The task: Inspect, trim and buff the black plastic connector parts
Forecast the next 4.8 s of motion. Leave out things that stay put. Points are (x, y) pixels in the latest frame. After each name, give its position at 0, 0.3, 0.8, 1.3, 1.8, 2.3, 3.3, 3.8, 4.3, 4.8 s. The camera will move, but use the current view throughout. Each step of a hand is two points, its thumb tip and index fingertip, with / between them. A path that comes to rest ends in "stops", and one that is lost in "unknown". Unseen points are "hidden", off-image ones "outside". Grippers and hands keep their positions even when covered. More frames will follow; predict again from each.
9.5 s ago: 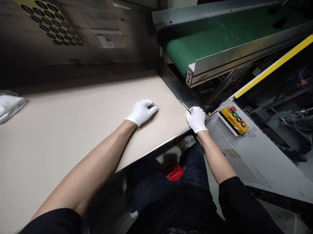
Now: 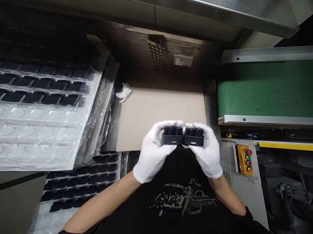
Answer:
black plastic connector: (173, 136) (172, 131) (171, 127) (171, 125) (173, 123) (172, 132) (164, 133) (162, 134) (161, 138) (162, 138)
black plastic connector: (194, 136) (194, 133) (184, 128) (183, 125) (185, 122) (185, 135) (188, 138) (186, 138) (185, 141) (187, 141)
left hand: (184, 142)/(175, 124) (186, 137)/(176, 118) (181, 127)/(178, 110) (177, 127)/(175, 107) (177, 127)/(175, 107) (175, 141)/(170, 114) (173, 142)/(168, 112) (173, 144)/(166, 116) (175, 146)/(160, 116) (176, 143)/(160, 118)
right hand: (185, 142)/(193, 126) (183, 139)/(193, 120) (183, 131)/(181, 105) (182, 130)/(180, 104) (180, 129)/(187, 110) (180, 140)/(191, 120) (178, 140)/(197, 116) (176, 141)/(198, 115) (180, 139)/(196, 118) (183, 139)/(196, 119)

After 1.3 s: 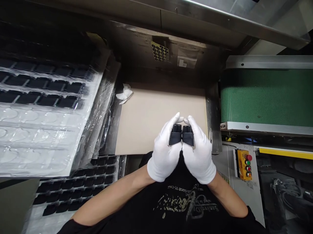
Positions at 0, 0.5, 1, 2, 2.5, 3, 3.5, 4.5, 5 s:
black plastic connector: (176, 135) (178, 131) (178, 144) (171, 147) (168, 147) (167, 151) (168, 152) (168, 144) (168, 144)
black plastic connector: (188, 135) (189, 131) (191, 147) (196, 155) (194, 156) (190, 160) (192, 158) (183, 146) (191, 143)
left hand: (182, 137)/(181, 116) (181, 137)/(180, 115) (180, 153)/(177, 125) (180, 157)/(175, 123) (180, 160)/(172, 127) (182, 161)/(166, 127) (183, 157)/(166, 130) (166, 145)/(173, 125) (168, 154)/(176, 141)
right hand: (186, 139)/(186, 114) (184, 138)/(192, 119) (184, 150)/(198, 133) (185, 155)/(206, 131) (184, 156)/(209, 132) (187, 153)/(208, 136) (189, 152)/(206, 136) (187, 143)/(182, 126) (192, 149)/(191, 139)

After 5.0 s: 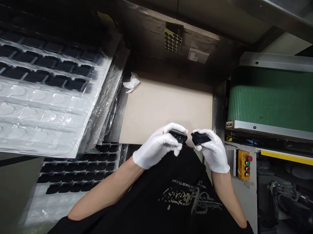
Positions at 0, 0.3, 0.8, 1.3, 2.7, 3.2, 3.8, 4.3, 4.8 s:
black plastic connector: (201, 138) (203, 140) (201, 138) (195, 143) (196, 131) stops
white utility knife: hidden hidden hidden hidden (214, 131) (215, 163) (240, 191) (229, 176) (225, 173)
left hand: (179, 145)/(186, 134) (185, 143)/(189, 130) (178, 144)/(185, 136) (185, 141)/(184, 118) (186, 141)/(187, 128) (189, 140)/(188, 126) (188, 139)/(189, 125) (185, 138)/(186, 123) (190, 140)/(185, 121)
right hand: (200, 144)/(200, 134) (201, 146)/(201, 134) (207, 136)/(198, 133) (191, 142)/(190, 134) (213, 134)/(213, 133) (213, 154)/(210, 152) (216, 188)/(218, 188) (208, 169)/(205, 162) (199, 165)/(199, 157)

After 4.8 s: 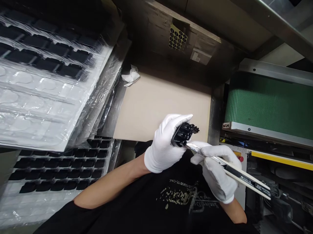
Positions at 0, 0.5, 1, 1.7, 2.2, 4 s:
black plastic connector: (182, 135) (181, 134) (179, 128) (178, 127) (173, 123) hidden
white utility knife: (228, 168) (226, 168) (240, 164) (209, 129) (208, 128) hidden
left hand: (194, 136)/(192, 117) (189, 133)/(191, 117) (191, 130)/(189, 118) (174, 108)/(188, 119) (174, 114)/(179, 119) (257, 168)/(256, 166)
right hand: (204, 160)/(206, 152) (203, 162)/(203, 155) (222, 149)/(222, 143) (210, 135)/(207, 131) (208, 135)/(206, 130) outside

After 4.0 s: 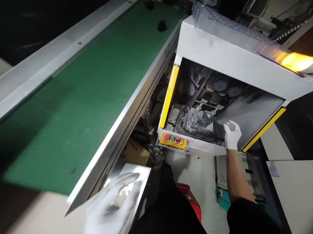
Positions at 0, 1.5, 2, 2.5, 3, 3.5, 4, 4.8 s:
black plastic connector: hidden hidden hidden hidden outside outside (146, 186) (206, 93)
black plastic connector: (104, 212) (104, 212) (104, 212) (104, 212) (104, 212) (110, 213) (179, 181) (226, 98)
black plastic connector: hidden (214, 105) (174, 139) outside outside outside hidden hidden
black plastic connector: hidden (225, 102) (211, 101) outside outside outside outside hidden
left hand: (135, 186)/(138, 179) (215, 112)/(218, 111) (181, 147)/(176, 141) unknown
right hand: (224, 123)/(228, 120) (216, 104)/(218, 103) (204, 107)/(205, 105) outside outside (111, 219)/(108, 217) (174, 177)/(177, 176) (219, 97)/(220, 100)

